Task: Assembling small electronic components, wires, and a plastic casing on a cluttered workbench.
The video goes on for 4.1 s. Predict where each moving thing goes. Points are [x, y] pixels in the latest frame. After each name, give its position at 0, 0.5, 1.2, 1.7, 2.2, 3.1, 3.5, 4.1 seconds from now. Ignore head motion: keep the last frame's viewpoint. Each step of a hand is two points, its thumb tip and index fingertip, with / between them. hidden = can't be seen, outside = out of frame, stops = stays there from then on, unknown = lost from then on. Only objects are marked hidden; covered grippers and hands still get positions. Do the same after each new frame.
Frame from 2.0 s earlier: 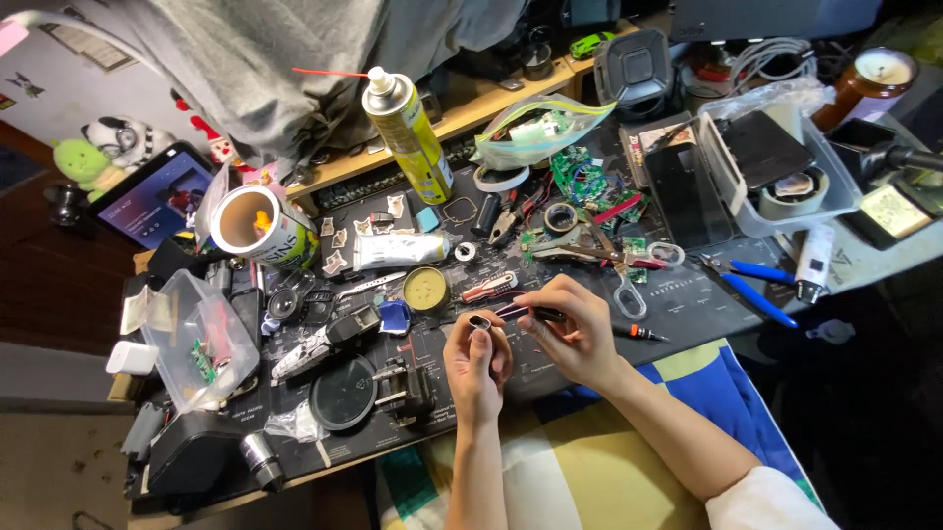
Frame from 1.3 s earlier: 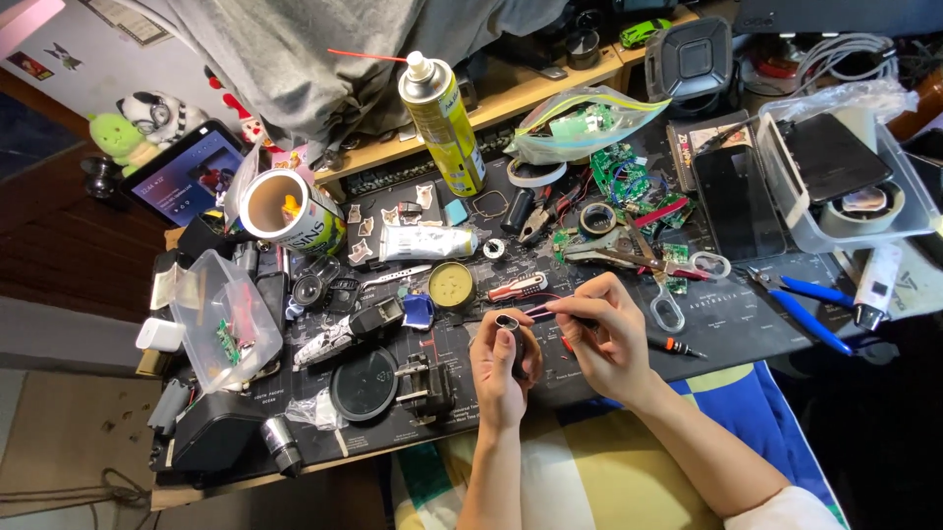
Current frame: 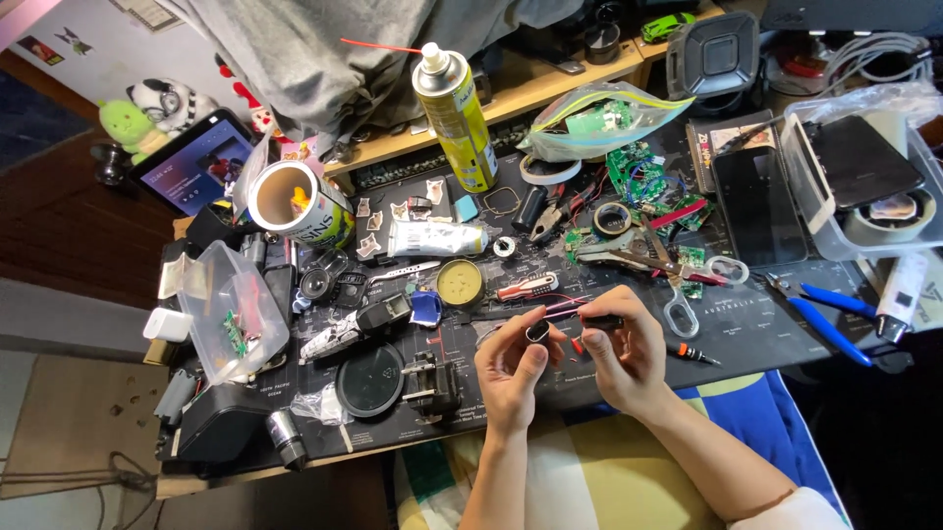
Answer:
dark blue vape body: [538, 337] [543, 340] [523, 348] [524, 349] [534, 343] [566, 323] [590, 312] [566, 318]
black pod cartridge with red base: [601, 322] [601, 328] [589, 334] [594, 333] [589, 329] [627, 311] [676, 301] [654, 306]
left hand: [542, 348]/[542, 310] [569, 351]/[551, 312] [509, 340]/[544, 340] [510, 337]/[545, 336] [520, 332]/[556, 322] [568, 342]/[555, 303] [573, 344]/[561, 310] [537, 349]/[520, 318]
right hand: [592, 326]/[584, 310] [596, 343]/[581, 327] [579, 346]/[564, 336] [592, 345]/[570, 344] [572, 332]/[561, 326] [579, 328]/[604, 318] [630, 304]/[656, 311] [602, 315]/[633, 322]

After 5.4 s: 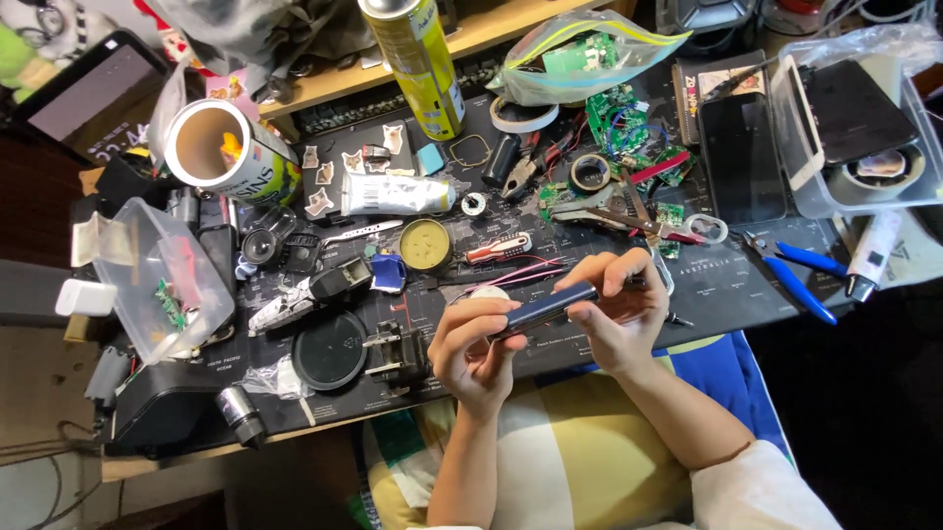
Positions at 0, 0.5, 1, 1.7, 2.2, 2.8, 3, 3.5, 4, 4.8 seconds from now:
dark blue vape body: [548, 308] [553, 303] [553, 310] [519, 294] [504, 293] [496, 295] [496, 293] [495, 298] [495, 307] [519, 310]
black pod cartridge with red base: [634, 280] [635, 286] [623, 292] [614, 287] [607, 267] [595, 265] [592, 266] [592, 271] [594, 276] [580, 287]
left hand: [522, 342]/[505, 322] [540, 313]/[536, 303] [561, 321]/[550, 296] [523, 307]/[511, 284] [489, 299]/[499, 279] [480, 297]/[495, 280] [482, 299]/[491, 273] [483, 303]/[491, 282] [506, 316]/[507, 298] [524, 312]/[532, 302]
right hand: [569, 308]/[610, 294] [562, 309]/[612, 294] [545, 326]/[594, 306] [600, 292]/[574, 276] [606, 275]/[590, 229] [584, 278]/[578, 234] [585, 278]/[578, 236] [582, 282]/[574, 243] [590, 302]/[577, 262] [566, 300]/[566, 276]

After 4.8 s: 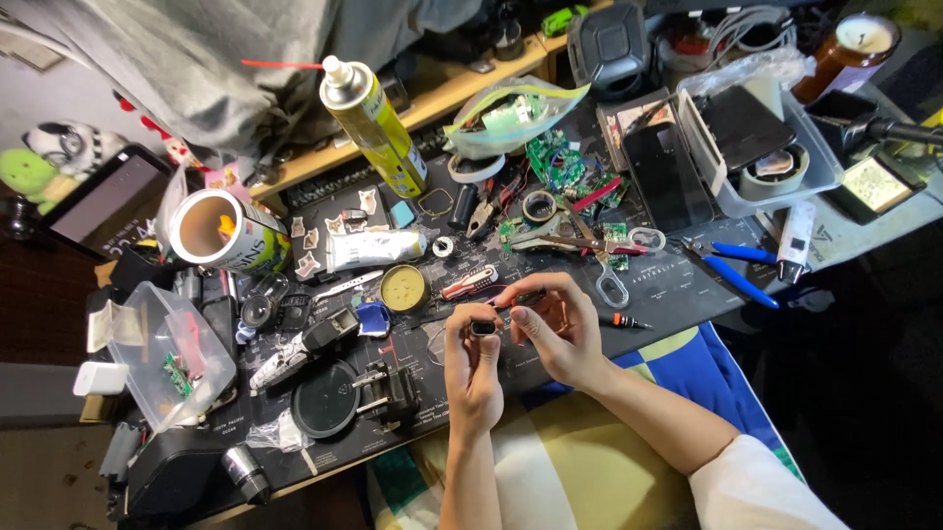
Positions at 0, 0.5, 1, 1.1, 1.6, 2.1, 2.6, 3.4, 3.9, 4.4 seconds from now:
dark blue vape body: [482, 330] [484, 325] [489, 327] [491, 329] [499, 338] [488, 331] [479, 329] [477, 328] stops
black pod cartridge with red base: [528, 300] [529, 299] [520, 311] [518, 312] [525, 309] [528, 313] [522, 317] [515, 316] [533, 299] [537, 296]
left hand: [487, 330]/[493, 321] [475, 330]/[494, 315] [484, 334]/[500, 316] [494, 337]/[499, 315] [529, 347]/[496, 319] [507, 333]/[488, 311] [498, 332]/[476, 310] [494, 326]/[471, 309] [483, 328]/[464, 311] [486, 334]/[465, 311]
right hand: [517, 313]/[515, 292] [516, 308]/[518, 291] [522, 314]/[511, 303] [523, 316]/[513, 303] [530, 308]/[525, 294] [535, 321]/[532, 296] [524, 332]/[522, 300] [510, 331]/[508, 297] [534, 313]/[526, 288] [554, 290]/[531, 285]

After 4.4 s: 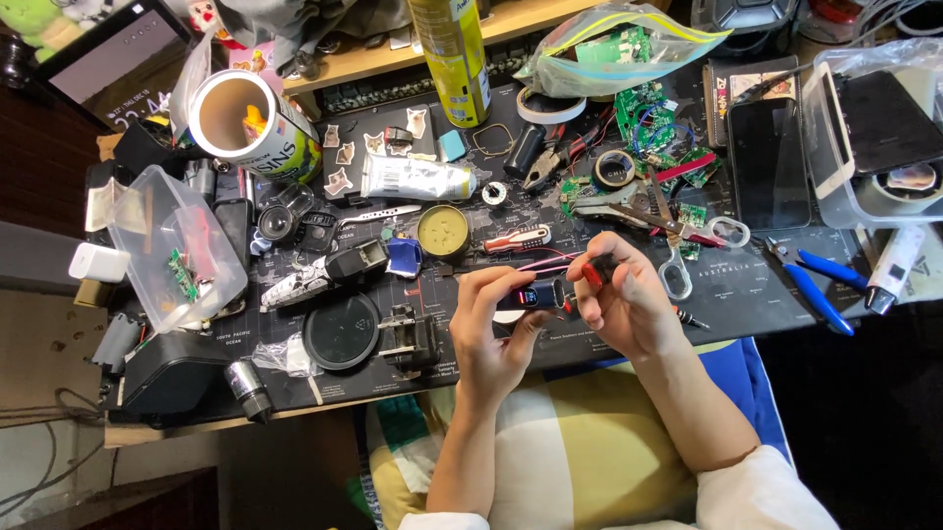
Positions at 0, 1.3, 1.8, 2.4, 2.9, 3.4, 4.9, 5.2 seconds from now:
black pod cartridge with red base: [600, 269] [581, 282] [582, 281] [602, 271] [612, 260] [595, 269] [583, 279] [582, 278]
right hand: [624, 269]/[593, 256] [575, 294]/[578, 270] [572, 294]/[575, 267] [585, 284]/[587, 253] [605, 275]/[608, 245] [608, 275]/[587, 253] [572, 292]/[570, 265] [567, 292]/[567, 265]

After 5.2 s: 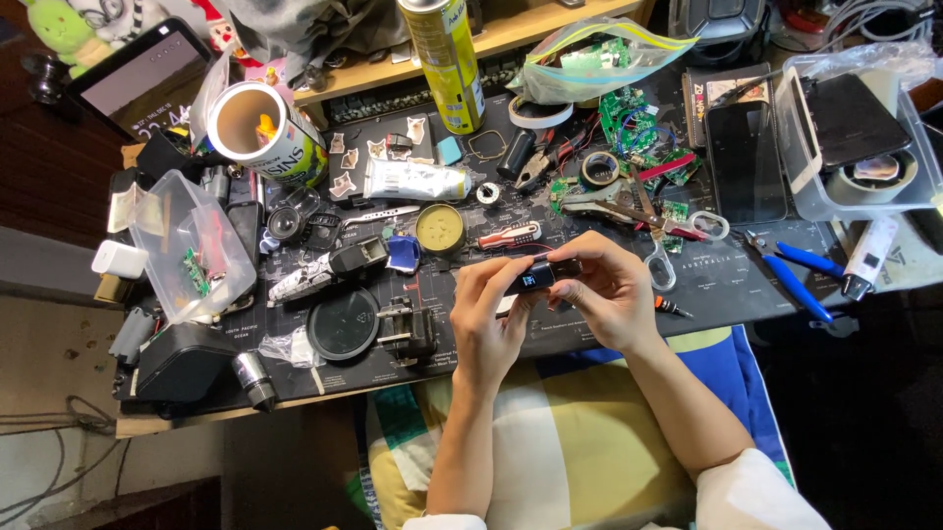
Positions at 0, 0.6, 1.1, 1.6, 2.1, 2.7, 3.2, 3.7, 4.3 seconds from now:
dark blue vape body: [529, 280] [529, 280] [529, 289] [509, 303] [497, 341] [489, 335] [484, 325] [476, 319] [443, 336]
black pod cartridge with red base: [566, 268] [564, 268] [566, 271] [610, 269] [572, 302] [543, 325] [540, 323] [529, 321] hidden
left hand: [541, 285]/[528, 259] [543, 285]/[527, 261] [538, 289]/[528, 269] [525, 308]/[510, 286] [552, 341]/[542, 309] [530, 318]/[534, 311] [525, 311]/[530, 311] [513, 305]/[519, 300] [467, 322]/[483, 310]
right hand: [552, 281]/[552, 256] [554, 284]/[552, 250] [560, 282]/[555, 255] [622, 282]/[607, 250] [583, 307]/[568, 281] [538, 340]/[542, 319] [535, 334]/[546, 320] [524, 330]/[536, 320] [512, 318]/[504, 307]

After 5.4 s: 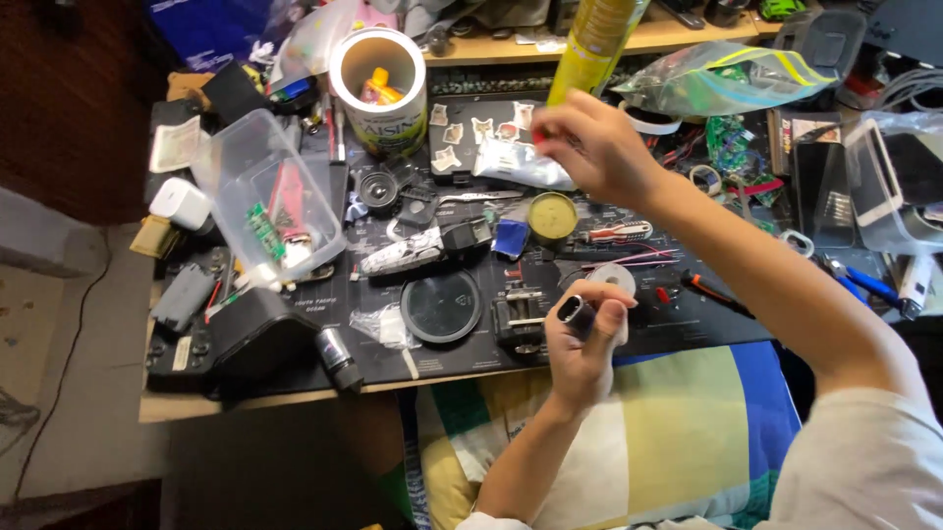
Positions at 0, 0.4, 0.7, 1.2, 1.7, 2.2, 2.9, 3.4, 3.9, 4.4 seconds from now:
dark blue vape body: [578, 317] [602, 304] [615, 308] [605, 299] [597, 297] [600, 295] [601, 301] [597, 305] [608, 312] [615, 313]
second black pod cartridge with red base: [544, 135] [669, 284] [684, 301] [680, 304] [673, 306] [675, 301] [663, 309] [654, 315] [656, 319] [665, 312]
left hand: [616, 305]/[628, 309] [644, 297]/[640, 282] [662, 305]/[646, 290] [636, 301]/[628, 293] [622, 296]/[612, 297] [625, 305]/[620, 287] [632, 304]/[621, 297] [632, 316]/[621, 290] [645, 314]/[655, 307] [658, 315]/[661, 298]
right hand: [537, 143]/[534, 131] [660, 290]/[655, 267] [688, 302]/[676, 286] [683, 310]/[673, 291] [664, 330]/[664, 297] [670, 315]/[672, 286] [664, 318]/[661, 295] [656, 333]/[659, 297] [652, 336]/[651, 287] [675, 330]/[659, 303]

